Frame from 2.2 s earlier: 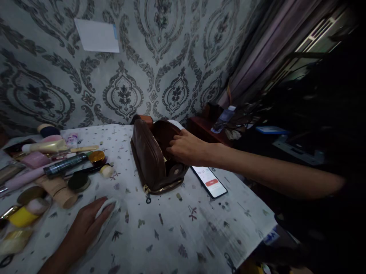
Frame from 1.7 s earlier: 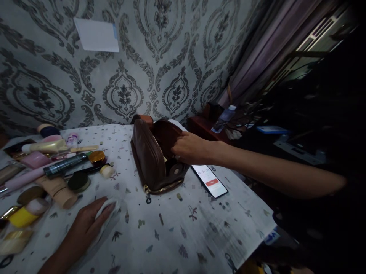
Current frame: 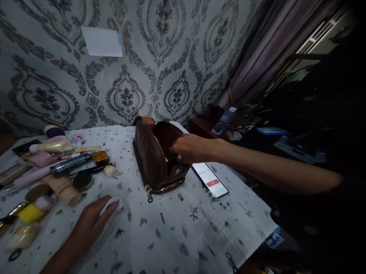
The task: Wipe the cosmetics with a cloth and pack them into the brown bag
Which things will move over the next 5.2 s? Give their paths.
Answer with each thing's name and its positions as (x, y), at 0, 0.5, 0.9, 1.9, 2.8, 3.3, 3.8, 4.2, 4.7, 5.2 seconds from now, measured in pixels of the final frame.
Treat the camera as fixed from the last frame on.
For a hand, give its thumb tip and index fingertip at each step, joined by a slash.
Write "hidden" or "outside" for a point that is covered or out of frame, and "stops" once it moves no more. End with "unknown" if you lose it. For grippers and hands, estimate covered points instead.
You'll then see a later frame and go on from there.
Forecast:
white cloth: (113, 209) (108, 209) (99, 220) (81, 206) hidden hidden (86, 201) (34, 232) (66, 231) (75, 220)
round pink compact: (77, 139) (77, 139) (77, 139) (77, 139) hidden hidden (47, 134) (93, 195) (99, 210) (98, 217)
left hand: (117, 204)/(114, 211) (115, 202)/(108, 215) (93, 193)/(109, 189) (71, 186)/(87, 189) (97, 217)/(95, 210) (102, 211)/(102, 208) (89, 213)/(88, 213) (38, 223)/(43, 229) (71, 227)/(77, 219) (82, 215)/(83, 215)
right hand: (181, 157)/(175, 154) (167, 151)/(166, 151) (111, 202)/(98, 183) (68, 191)/(86, 179) (44, 141)/(51, 137) (49, 140)/(57, 138) (28, 127)/(43, 133) (68, 203)/(88, 190) (90, 240)/(99, 201) (97, 237)/(98, 209)

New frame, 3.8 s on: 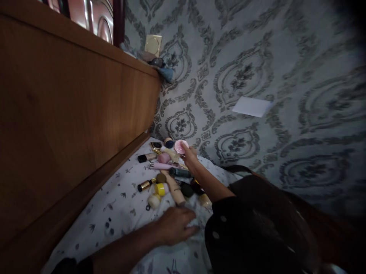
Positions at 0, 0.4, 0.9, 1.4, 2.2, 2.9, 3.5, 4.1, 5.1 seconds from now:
white cloth: (195, 215) (185, 214) (190, 230) (196, 227) (209, 237) (215, 241) (218, 266) (205, 233) (194, 248)
round pink compact: (181, 147) (205, 216) (201, 232) (203, 239) (207, 244) (206, 247) (209, 245) (204, 245) (202, 239)
left hand: (197, 230)/(192, 227) (190, 212)/(189, 218) (196, 232)/(197, 229) (202, 229)/(199, 228) (212, 238)/(214, 233) (217, 243)/(221, 244) (218, 268)/outside (207, 235)/(211, 236) (192, 248)/(200, 253)
right hand: (180, 140)/(179, 145) (209, 214)/(207, 210) (202, 259)/(208, 228) (206, 262)/(212, 236) (206, 260)/(214, 234) (205, 264)/(215, 235) (204, 263)/(212, 234) (205, 264)/(215, 236) (205, 261)/(211, 233)

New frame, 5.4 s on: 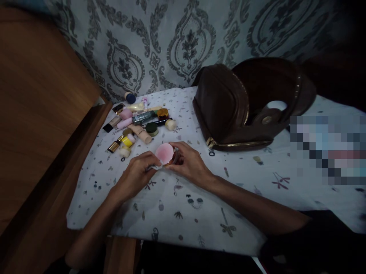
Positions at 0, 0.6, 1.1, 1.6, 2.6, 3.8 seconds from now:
white cloth: (156, 167) (161, 151) (156, 153) (156, 159) (149, 154) (150, 156)
left hand: (154, 167)/(163, 168) (160, 151)/(168, 149) (159, 154)/(164, 154) (159, 160)/(164, 159) (150, 152)/(153, 146) (154, 157)/(155, 149)
right hand: (166, 165)/(166, 145) (165, 166)/(165, 145) (165, 165)/(165, 146) (164, 168)/(166, 142) (165, 158)/(161, 151) (171, 164)/(163, 152)

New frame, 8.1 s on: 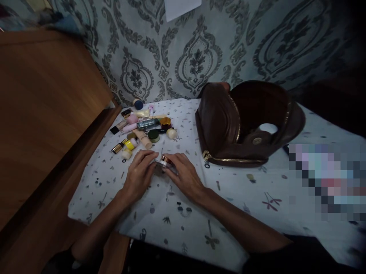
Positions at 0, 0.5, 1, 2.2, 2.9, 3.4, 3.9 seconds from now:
white cloth: (156, 161) (159, 160) (159, 159) (162, 162) (167, 161) (166, 157) (156, 158)
round pink compact: (163, 162) (165, 162) (165, 163) (168, 162) (172, 160) (174, 154) (171, 154)
left hand: (154, 162)/(160, 154) (156, 163)/(162, 155) (155, 162)/(161, 155) (157, 166)/(163, 168) (163, 167)/(171, 170) (161, 169)/(170, 166) (152, 164)/(159, 164)
right hand: (165, 168)/(161, 157) (167, 167)/(162, 160) (166, 167)/(162, 161) (165, 172)/(162, 146) (168, 168)/(167, 149) (167, 165)/(173, 147) (177, 152)/(167, 152)

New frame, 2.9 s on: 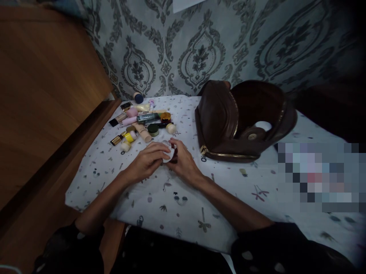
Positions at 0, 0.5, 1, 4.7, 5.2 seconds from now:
white cloth: (168, 152) (167, 149) (157, 149) hidden hidden
round pink compact: (171, 153) (173, 147) (172, 145) hidden hidden
left hand: (164, 158)/(170, 161) (161, 159)/(171, 157) (152, 155)/(159, 155) unknown
right hand: (167, 161)/(167, 142) (167, 156)/(173, 140) (177, 144)/(167, 144) unknown

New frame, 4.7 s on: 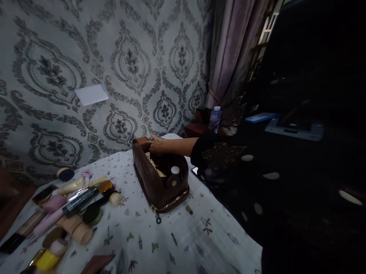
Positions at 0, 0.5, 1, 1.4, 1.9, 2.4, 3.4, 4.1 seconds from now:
white cloth: hidden hidden hidden outside (15, 212) (28, 237) outside outside
black and gold square compact: (45, 194) (45, 194) (45, 194) (45, 194) (45, 194) (46, 191) outside outside

